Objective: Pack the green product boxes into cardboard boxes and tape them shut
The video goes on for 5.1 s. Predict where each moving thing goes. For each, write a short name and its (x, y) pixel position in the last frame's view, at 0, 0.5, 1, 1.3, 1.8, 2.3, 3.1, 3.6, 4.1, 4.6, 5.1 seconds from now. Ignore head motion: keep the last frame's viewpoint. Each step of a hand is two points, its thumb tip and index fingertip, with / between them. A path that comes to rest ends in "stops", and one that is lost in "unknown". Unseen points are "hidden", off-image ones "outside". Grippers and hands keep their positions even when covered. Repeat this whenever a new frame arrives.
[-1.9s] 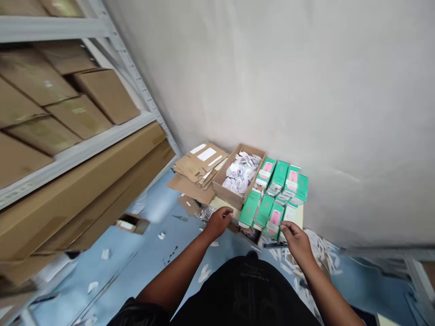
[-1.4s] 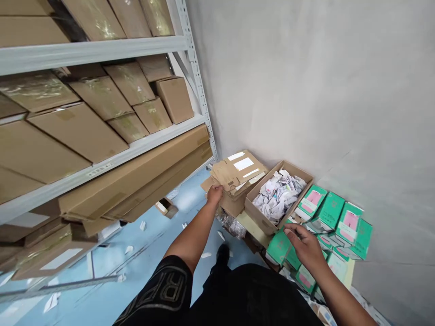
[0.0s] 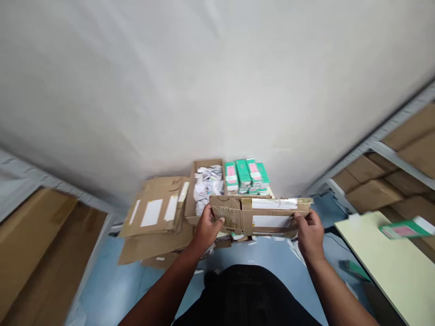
small cardboard box with white labels: (260, 216) (409, 233) outside outside outside outside outside outside outside outside outside
left hand: (223, 219)/(219, 204) (345, 215)/(346, 202) (402, 199)/(399, 198) (422, 219)/(421, 213) (429, 246)/(430, 238) outside (429, 243)/outside (422, 248)/(424, 255) (419, 252)/(426, 259) outside outside
right hand: (296, 212)/(297, 208) outside/(434, 251) outside outside outside outside outside outside outside outside outside

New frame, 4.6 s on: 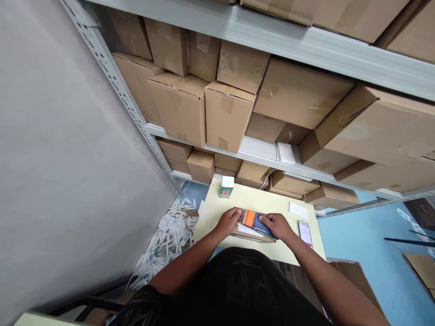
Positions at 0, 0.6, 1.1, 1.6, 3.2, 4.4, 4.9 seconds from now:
small cardboard box with white labels: (253, 229) (253, 229) (251, 229) (253, 230) (256, 218) (256, 223) (251, 227)
orange and blue tape dispenser: (258, 223) (257, 224) (255, 222) (253, 223) hidden (285, 231) (285, 231)
left hand: (240, 211)/(244, 213) (246, 217)/(245, 221) (226, 215)/(229, 217) (230, 220)/(230, 216) (243, 225)/(241, 205) (238, 208)/(239, 207) (235, 212)/(235, 219)

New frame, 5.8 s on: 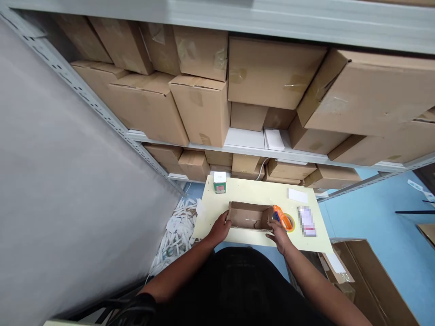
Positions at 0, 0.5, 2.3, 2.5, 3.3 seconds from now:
small cardboard box with white labels: (249, 217) (246, 219) outside outside hidden
right hand: (268, 221)/(267, 220) (265, 226)/(267, 221) outside outside unknown

